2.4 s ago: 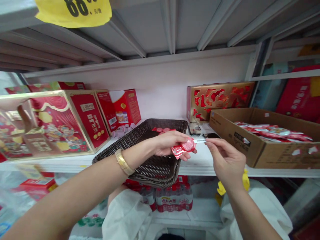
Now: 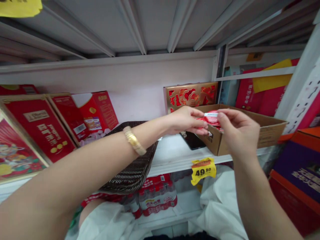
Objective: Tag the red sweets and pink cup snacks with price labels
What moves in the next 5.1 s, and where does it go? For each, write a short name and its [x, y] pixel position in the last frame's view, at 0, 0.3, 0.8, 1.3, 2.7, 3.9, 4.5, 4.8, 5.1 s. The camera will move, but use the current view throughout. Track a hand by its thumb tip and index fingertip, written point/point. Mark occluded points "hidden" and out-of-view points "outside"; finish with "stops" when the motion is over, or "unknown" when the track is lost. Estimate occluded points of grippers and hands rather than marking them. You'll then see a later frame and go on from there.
red wrapped sweet: [212, 119] [226, 120] hidden hidden hidden hidden hidden hidden hidden
red wrapped sweet: hidden hidden hidden hidden [164, 149] [168, 152] [167, 152] [171, 150] [191, 140]
small white price label: hidden [158, 140] [158, 140] [158, 140] [164, 145] [169, 151] [168, 152] [172, 150] [194, 139]
left hand: [209, 126]/[212, 123] [203, 104]/[203, 99] [141, 138]/[139, 138] unknown
right hand: [217, 114]/[216, 113] [234, 107]/[239, 103] [171, 137]/[170, 135] [162, 143]/[159, 142] [174, 148]/[165, 146] [172, 148]/[172, 149] [173, 148]/[173, 149] [176, 148]/[177, 147] [201, 137]/[201, 132]

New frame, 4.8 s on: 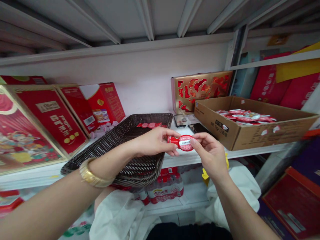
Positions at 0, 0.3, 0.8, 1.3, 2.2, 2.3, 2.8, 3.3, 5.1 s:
red wrapped sweet: [184, 143] [207, 133] [248, 110] hidden hidden hidden hidden hidden hidden
red wrapped sweet: hidden hidden hidden hidden [170, 132] [176, 136] [179, 143] [181, 145] hidden
small white price label: [186, 143] [212, 132] hidden hidden hidden hidden hidden hidden hidden
small white price label: hidden hidden [168, 130] [168, 130] [191, 125] [192, 130] [183, 141] [183, 142] hidden
left hand: [182, 149]/[186, 143] [200, 136]/[205, 131] [182, 102]/[184, 96] [159, 129]/[156, 128] [172, 139]/[179, 131] [178, 144]/[186, 133] [186, 148]/[188, 145] [188, 149]/[187, 148] unknown
right hand: [191, 141]/[191, 140] [220, 130]/[219, 124] [257, 105]/[255, 101] [173, 131]/[174, 129] [196, 130]/[194, 127] [197, 135]/[195, 132] [187, 144]/[184, 140] [184, 144]/[185, 144] [258, 130]/[260, 123]

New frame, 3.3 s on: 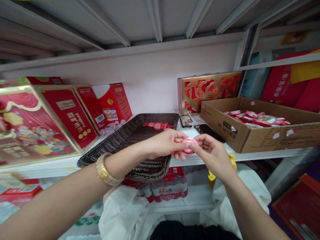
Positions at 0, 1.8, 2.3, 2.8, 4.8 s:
cardboard box of red sweets: [254, 123] [257, 120] [261, 124] [293, 143] hidden
right hand: [191, 144]/[192, 144] [269, 132]/[272, 126] [267, 136]/[275, 134] [300, 174]/[314, 166] unknown

